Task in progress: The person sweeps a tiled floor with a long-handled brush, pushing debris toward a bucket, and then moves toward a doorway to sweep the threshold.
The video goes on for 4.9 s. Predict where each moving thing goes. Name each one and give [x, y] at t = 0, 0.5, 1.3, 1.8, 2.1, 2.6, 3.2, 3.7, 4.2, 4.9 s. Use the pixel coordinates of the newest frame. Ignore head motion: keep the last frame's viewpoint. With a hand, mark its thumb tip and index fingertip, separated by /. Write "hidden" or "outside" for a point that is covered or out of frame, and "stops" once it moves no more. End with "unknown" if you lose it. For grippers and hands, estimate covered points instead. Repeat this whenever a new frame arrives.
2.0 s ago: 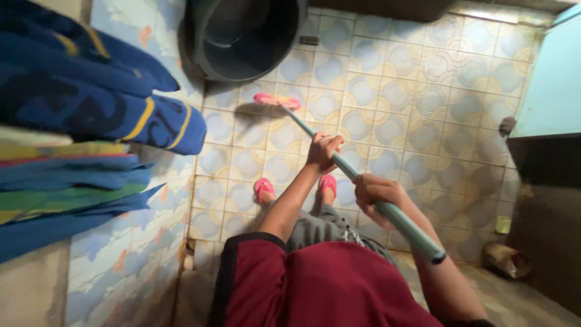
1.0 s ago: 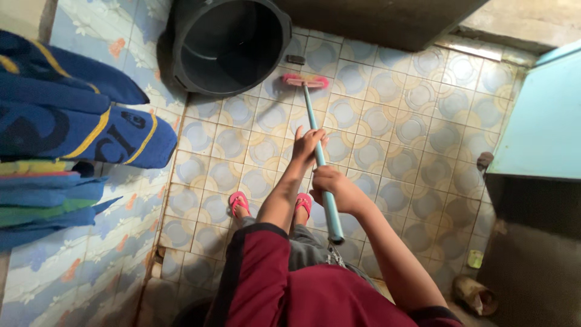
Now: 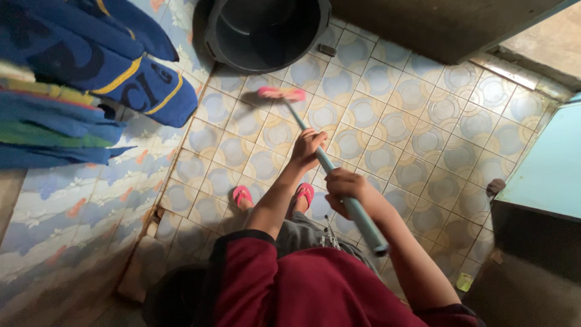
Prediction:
long-handled pink brush: [302, 126] [275, 146] [201, 176] [192, 180] [214, 157] [205, 135] [199, 124] [165, 168] [150, 206] [164, 216]
left hand: [322, 142]/[324, 140] [303, 161]/[302, 159] [245, 183]/[245, 180] [245, 180]/[243, 178] [252, 163]/[252, 159] [254, 138]/[252, 136] [243, 126]/[241, 118] [217, 156]/[214, 150] [201, 191]/[199, 188] [221, 198]/[219, 198]
right hand: [330, 198]/[334, 196] [306, 223]/[314, 220] [226, 261]/[234, 260] [217, 251]/[219, 254] [220, 236]/[223, 234] [233, 209]/[234, 205] [225, 195]/[225, 189] [204, 229]/[208, 223] [188, 272]/[191, 265] [199, 283]/[205, 280]

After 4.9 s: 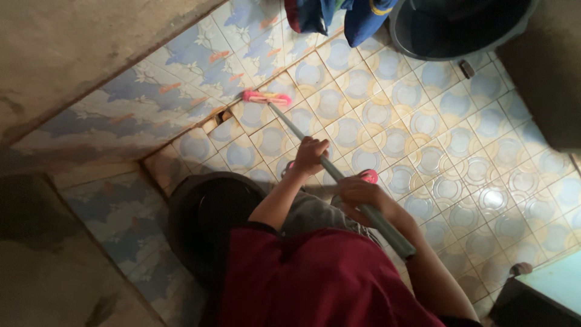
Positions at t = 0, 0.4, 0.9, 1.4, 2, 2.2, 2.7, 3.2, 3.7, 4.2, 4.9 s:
long-handled pink brush: [299, 134] [340, 137] [327, 136] [320, 136] [353, 154] [381, 153] [420, 167] [453, 173] [429, 164] [391, 166] [377, 175]
left hand: [327, 151]/[326, 149] [354, 161]/[354, 158] [344, 163]/[344, 160] [341, 170]/[340, 163] [364, 187]/[362, 184] [385, 190]/[390, 183] [411, 195]/[412, 194] [445, 192]/[443, 197] [425, 188]/[428, 184] [393, 190]/[393, 186] [383, 194]/[381, 189]
right hand: [342, 207]/[350, 209] [344, 215]/[358, 215] [337, 217]/[349, 220] [337, 222]/[347, 222] [356, 230]/[361, 231] [379, 234]/[386, 239] [420, 242]/[430, 245] [450, 243]/[461, 244] [464, 254]/[475, 258] [431, 247]/[447, 251] [416, 256]/[432, 258]

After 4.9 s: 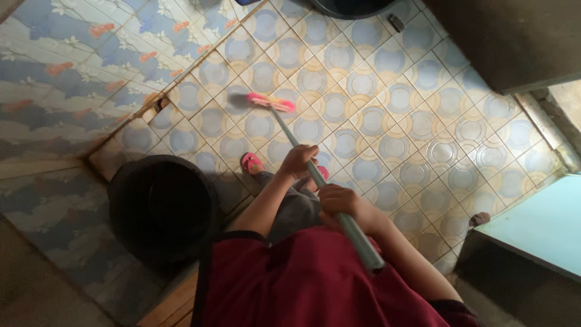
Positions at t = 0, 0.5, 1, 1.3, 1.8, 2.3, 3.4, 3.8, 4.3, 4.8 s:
long-handled pink brush: [293, 141] [308, 136] [321, 124] [330, 118] [323, 91] [292, 85] [238, 57] [247, 57] [225, 69] [262, 90]
left hand: [316, 160]/[313, 156] [326, 155]/[324, 151] [340, 147]/[342, 138] [346, 140]/[346, 138] [344, 118]/[344, 114] [320, 116]/[323, 110] [270, 86]/[270, 80] [277, 86]/[279, 78] [264, 92]/[266, 84] [293, 116]/[292, 112]
right hand: [321, 217]/[336, 216] [315, 213]/[327, 210] [338, 203]/[350, 202] [338, 192]/[349, 191] [336, 165]/[339, 165] [313, 154]/[320, 160] [245, 132]/[253, 130] [253, 135]/[259, 134] [253, 145]/[260, 143] [276, 162]/[286, 158]

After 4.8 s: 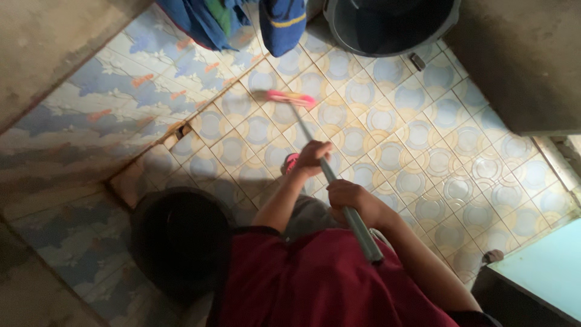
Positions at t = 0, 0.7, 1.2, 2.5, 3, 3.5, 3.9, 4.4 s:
long-handled pink brush: [309, 136] [358, 154] [368, 162] [299, 180] [278, 181] [263, 190] [257, 193] [267, 170]
left hand: [329, 157]/[329, 152] [368, 172]/[369, 166] [380, 176]/[381, 172] [325, 185]/[324, 179] [300, 178]/[297, 174] [286, 184]/[284, 184] [280, 184]/[279, 179] [299, 169]/[298, 161]
right hand: [333, 212]/[343, 210] [375, 228]/[385, 225] [389, 233]/[397, 231] [346, 260]/[351, 254] [320, 250]/[325, 243] [306, 252]/[308, 248] [303, 256]/[306, 249] [308, 240]/[314, 235]

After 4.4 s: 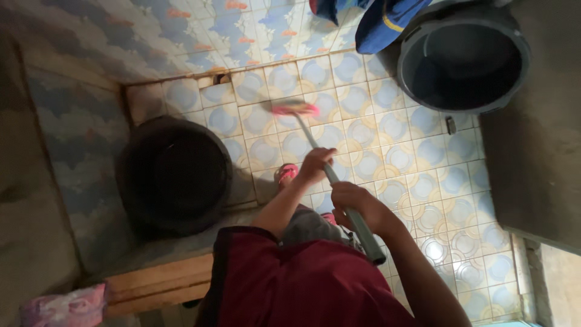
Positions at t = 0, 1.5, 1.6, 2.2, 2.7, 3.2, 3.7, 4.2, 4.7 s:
long-handled pink brush: [313, 144] [293, 106] [288, 107] [310, 102] [323, 103] [296, 101] [315, 102] [301, 99] [285, 107]
left hand: [331, 162]/[335, 153] [307, 126]/[310, 120] [303, 129]/[306, 123] [322, 124]/[326, 119] [334, 127]/[339, 121] [316, 124]/[320, 121] [324, 127]/[325, 125] [316, 118]/[320, 114] [300, 127]/[302, 125]
right hand: [337, 217]/[346, 214] [290, 175]/[298, 170] [289, 176]/[297, 169] [306, 170]/[316, 168] [325, 175]/[333, 176] [329, 171]/[332, 171] [315, 170]/[317, 166] [324, 173]/[324, 168] [307, 179]/[312, 176]

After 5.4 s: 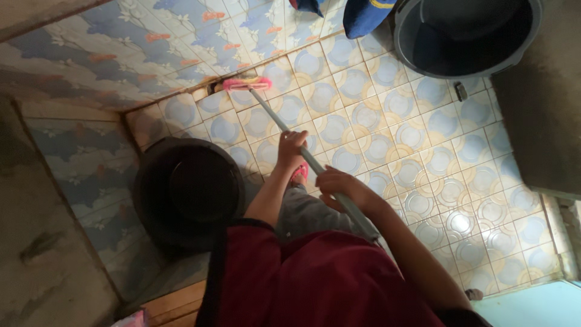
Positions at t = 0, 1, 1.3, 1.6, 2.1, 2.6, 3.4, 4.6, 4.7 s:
long-handled pink brush: [283, 128] [337, 128] [350, 138] [320, 134] [352, 142] [380, 147] [380, 169] [279, 172] [280, 172]
left hand: [304, 141]/[307, 135] [355, 141]/[357, 136] [361, 162]/[366, 154] [337, 155]/[340, 148] [362, 166]/[363, 161] [385, 172]/[387, 167] [388, 184]/[391, 178] [302, 169]/[298, 163] [304, 175]/[301, 165]
right hand: [322, 200]/[328, 199] [358, 198]/[365, 203] [347, 202]/[357, 205] [348, 206]/[360, 207] [359, 208]/[367, 209] [387, 216]/[398, 221] [401, 250]/[416, 250] [324, 241]/[326, 236] [327, 245]/[329, 239]

